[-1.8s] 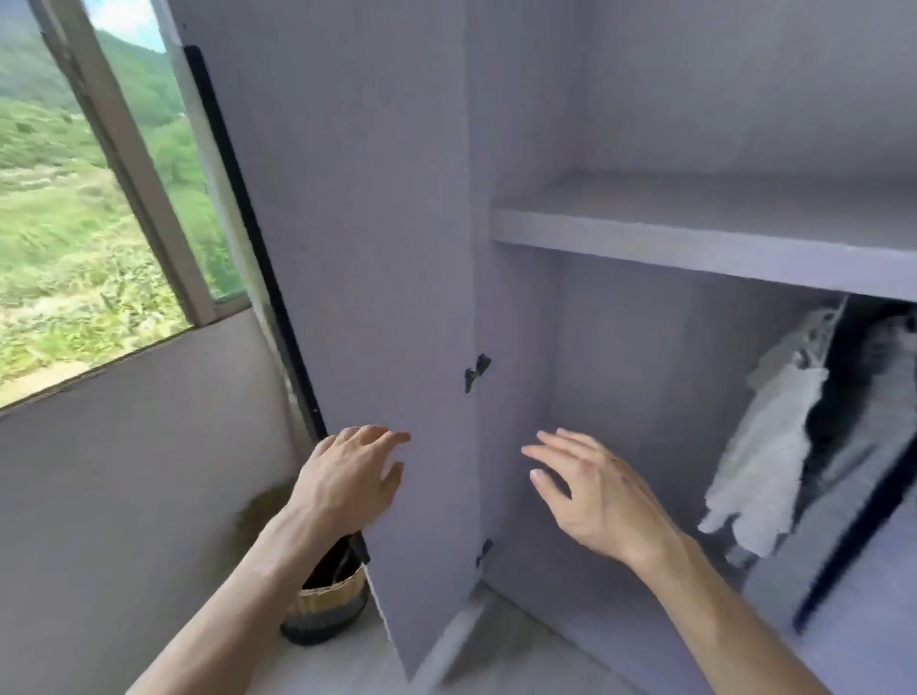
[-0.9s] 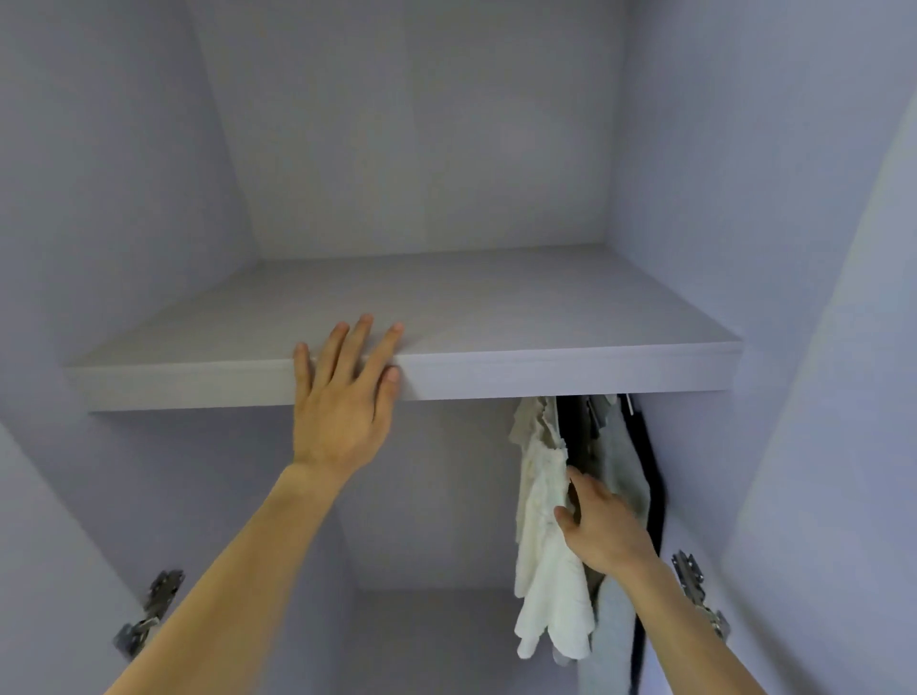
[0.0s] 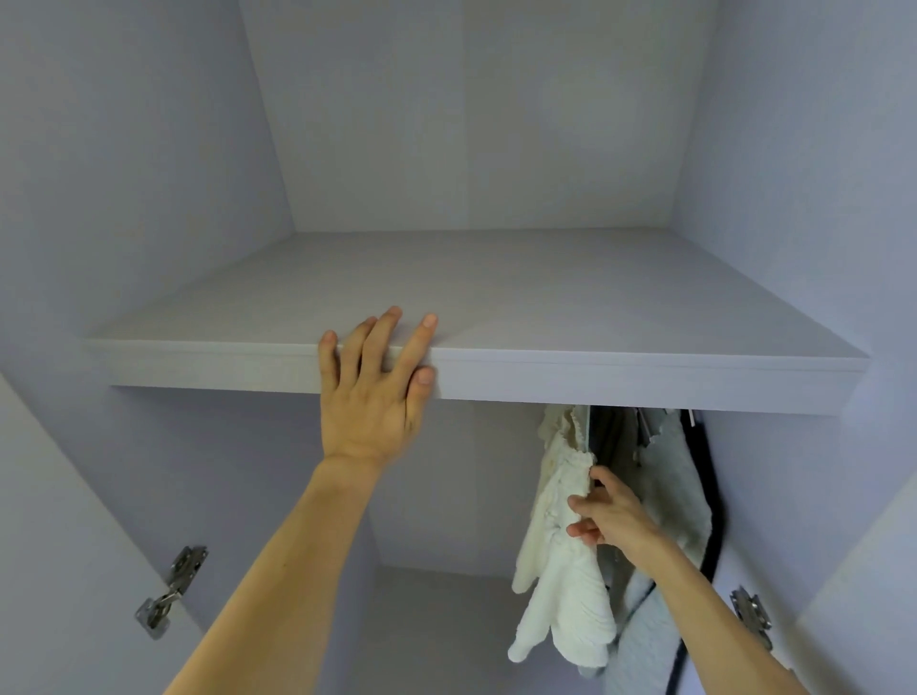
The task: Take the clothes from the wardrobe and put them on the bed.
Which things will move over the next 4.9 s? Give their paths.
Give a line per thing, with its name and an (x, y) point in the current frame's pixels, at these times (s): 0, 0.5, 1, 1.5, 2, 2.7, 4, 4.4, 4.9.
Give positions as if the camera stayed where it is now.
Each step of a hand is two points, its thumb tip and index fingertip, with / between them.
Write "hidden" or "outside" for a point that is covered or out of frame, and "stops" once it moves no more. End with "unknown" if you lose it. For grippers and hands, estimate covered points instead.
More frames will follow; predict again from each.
white ruffled blouse on hanger: (566, 552) (558, 597) outside outside hidden hidden hidden hidden hidden
left hand: (418, 359)/(420, 311) (419, 368)/(421, 318) (438, 624)/(448, 646) outside unknown
right hand: (568, 503)/(576, 476) (552, 524)/(556, 495) outside outside unknown

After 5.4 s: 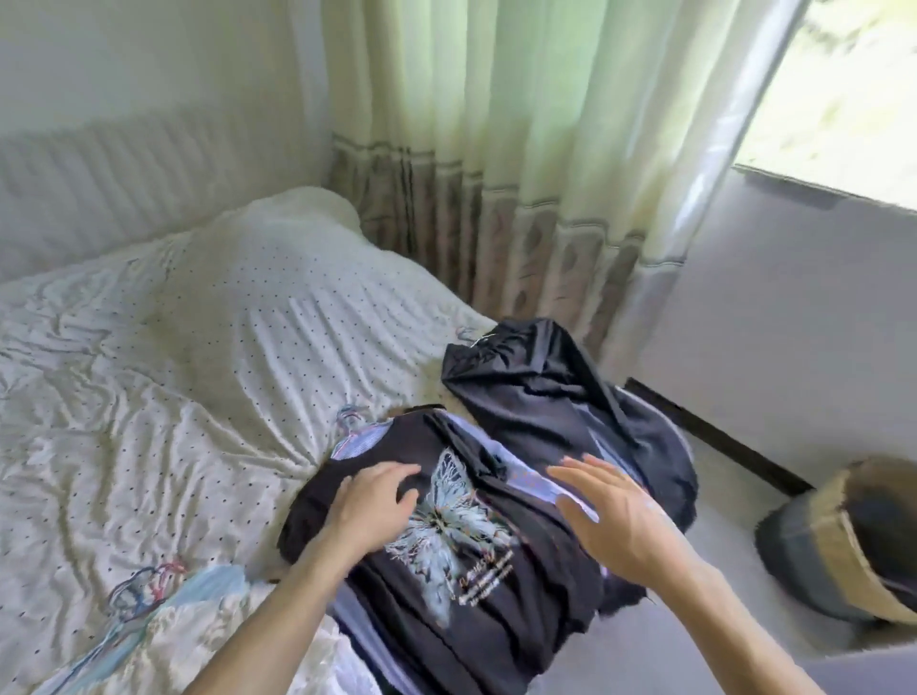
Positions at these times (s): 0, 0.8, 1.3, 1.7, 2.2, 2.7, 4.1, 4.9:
grey knit sweater on hanger: hidden hidden hidden hidden hidden hidden outside (724, 631)
left hand: (416, 488)/(419, 464) outside unknown
right hand: (561, 495)/(546, 465) outside unknown

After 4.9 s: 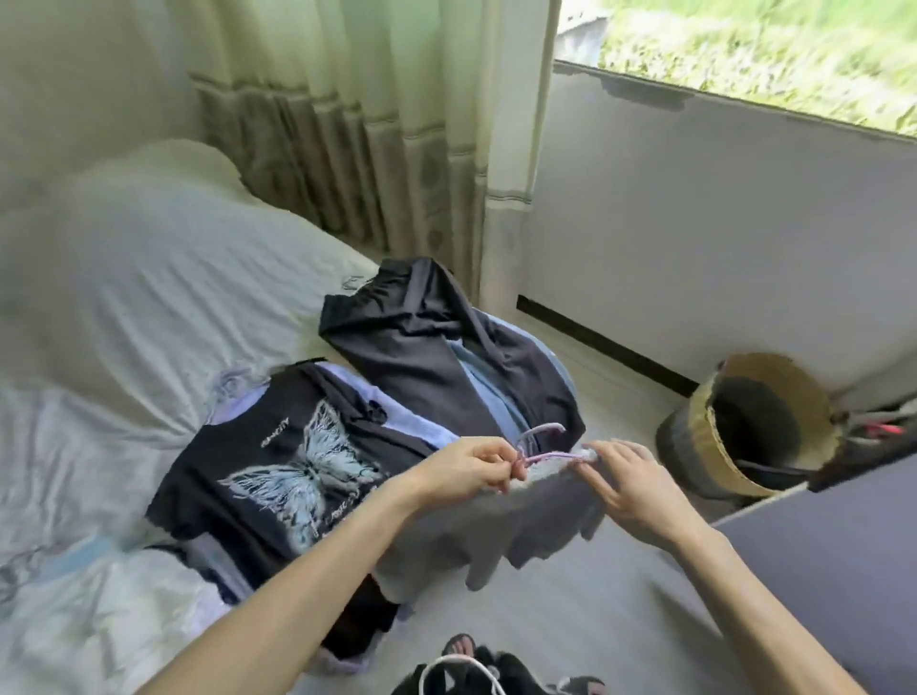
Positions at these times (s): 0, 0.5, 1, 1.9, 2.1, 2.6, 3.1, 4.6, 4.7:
grey knit sweater on hanger: (494, 530) (412, 552) (354, 526) (259, 433) (270, 437) (282, 455) (283, 447) hidden hidden
left hand: (506, 475)/(521, 480) (384, 465)/(402, 469) (282, 414)/(290, 434) (194, 355)/(197, 361) (212, 365)/(215, 368) (224, 394)/(227, 401) (252, 385)/(243, 389) outside outside
right hand: (578, 463)/(581, 448) (457, 430)/(474, 436) (441, 406)/(460, 401) (324, 383)/(335, 373) (332, 405)/(340, 389) (330, 421)/(343, 397) (349, 408)/(352, 405) outside unknown

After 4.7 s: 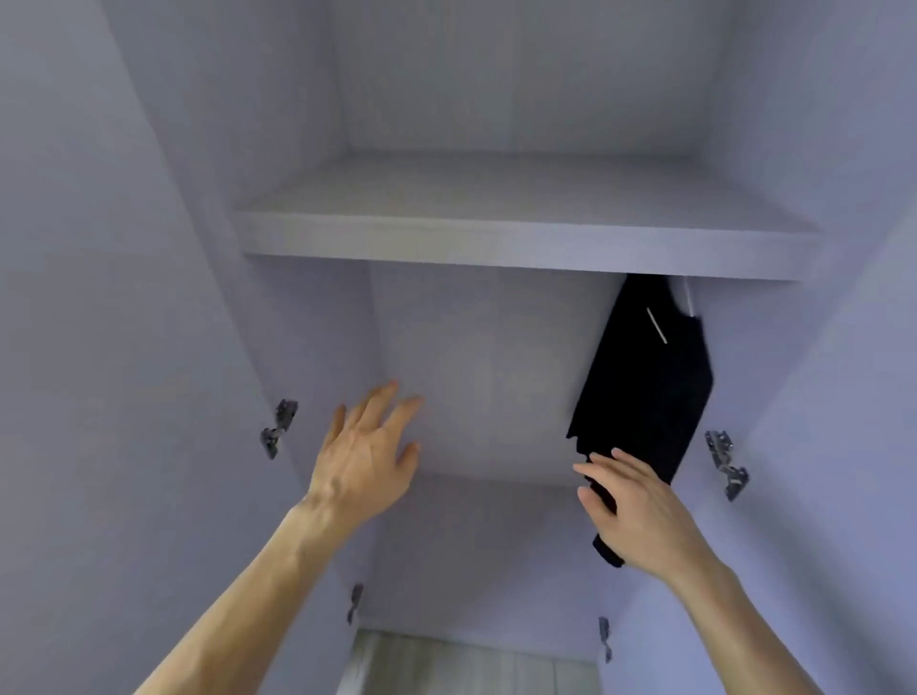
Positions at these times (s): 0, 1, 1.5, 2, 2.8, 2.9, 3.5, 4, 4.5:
black long-sleeved top on hanger: (642, 387) (642, 404) (583, 400) (576, 398) (441, 547) (411, 585) outside outside hidden
left hand: (410, 444)/(413, 396) (545, 256)/(540, 205) (546, 256)/(541, 204) (543, 261)/(539, 208) (433, 507)/(441, 480) (406, 552)/(419, 519) outside unknown
right hand: (585, 486)/(576, 458) (648, 360)/(655, 354) (594, 344)/(603, 320) (587, 384)/(588, 348) (447, 579)/(435, 543) (445, 556)/(436, 528) outside outside unknown

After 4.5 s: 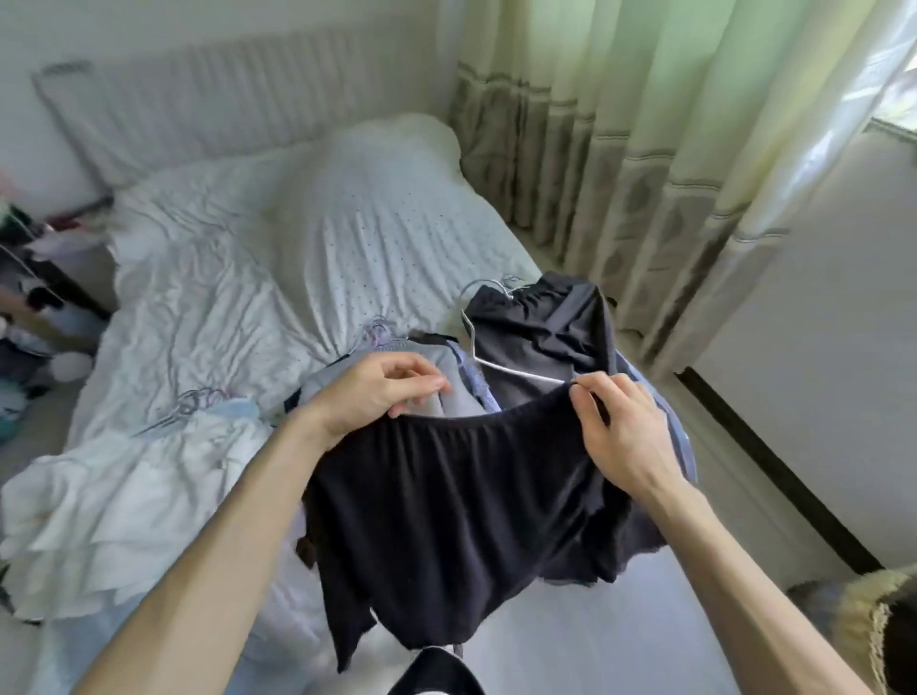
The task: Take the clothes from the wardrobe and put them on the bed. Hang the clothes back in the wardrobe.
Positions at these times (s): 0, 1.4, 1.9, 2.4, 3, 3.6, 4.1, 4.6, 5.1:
black long-sleeved top on hanger: (444, 509) (377, 385) (381, 393) stops
dark elastic-waist trousers on hanger: (552, 344) (552, 344) (552, 344) (552, 344) (552, 344) (552, 344) (533, 366) (531, 345) (612, 339)
left hand: (441, 382)/(446, 393) (361, 345)/(361, 346) (367, 348)/(358, 342) (390, 336)/(392, 333) (515, 319)/(518, 305) (497, 303)/(495, 296) (494, 305)/(476, 295) (505, 278)/(496, 281) (610, 234)/(607, 234)
right hand: (576, 390)/(570, 387) (409, 377)/(421, 350) (416, 366)/(422, 347) (453, 324)/(455, 311) (632, 330)/(635, 311) (596, 287)/(596, 277) (555, 322)/(564, 307) (565, 307)/(578, 316) (723, 235)/(740, 264)

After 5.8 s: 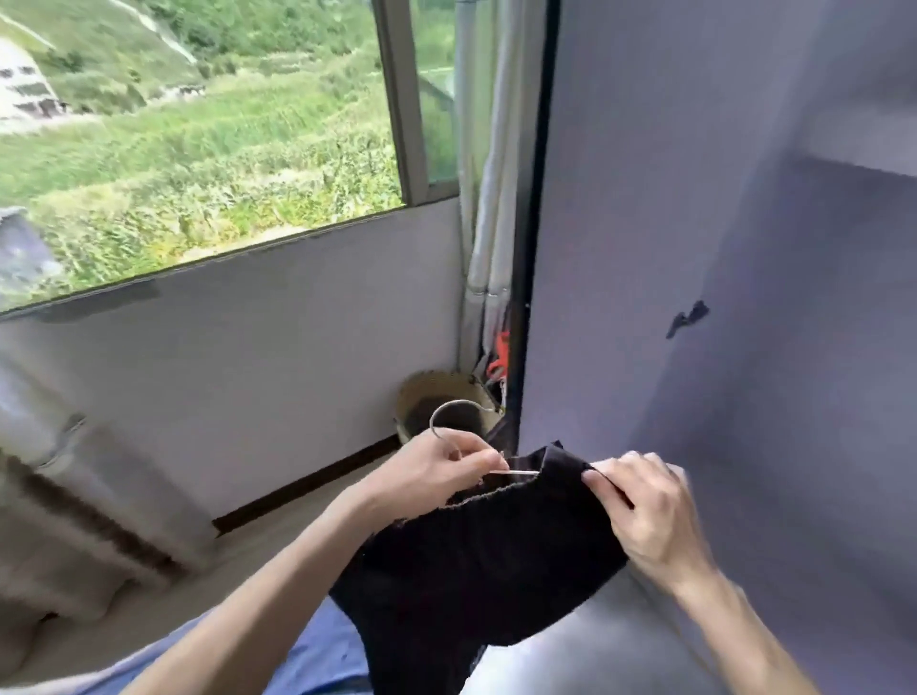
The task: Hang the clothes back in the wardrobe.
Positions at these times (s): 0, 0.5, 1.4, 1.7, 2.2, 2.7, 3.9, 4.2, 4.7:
dark elastic-waist trousers on hanger: (473, 573) (667, 547) (773, 497) (768, 468) (720, 402) (746, 357) (770, 306) (760, 313) (776, 318)
left hand: (501, 457)/(506, 478) (728, 437)/(729, 463) (898, 420)/outside (893, 379)/(915, 366) (822, 285)/(835, 261) (776, 195)/(797, 153) (727, 188)/(769, 134) (725, 187)/(766, 135) (667, 266)/(691, 217)
right hand: (593, 468)/(589, 477) (916, 480)/(895, 483) (790, 493)/(813, 535) (791, 492)/(807, 499) (745, 385)/(751, 379) (760, 326)/(782, 326) (749, 255)/(757, 255) (748, 258)/(759, 257) (757, 275)/(761, 260)

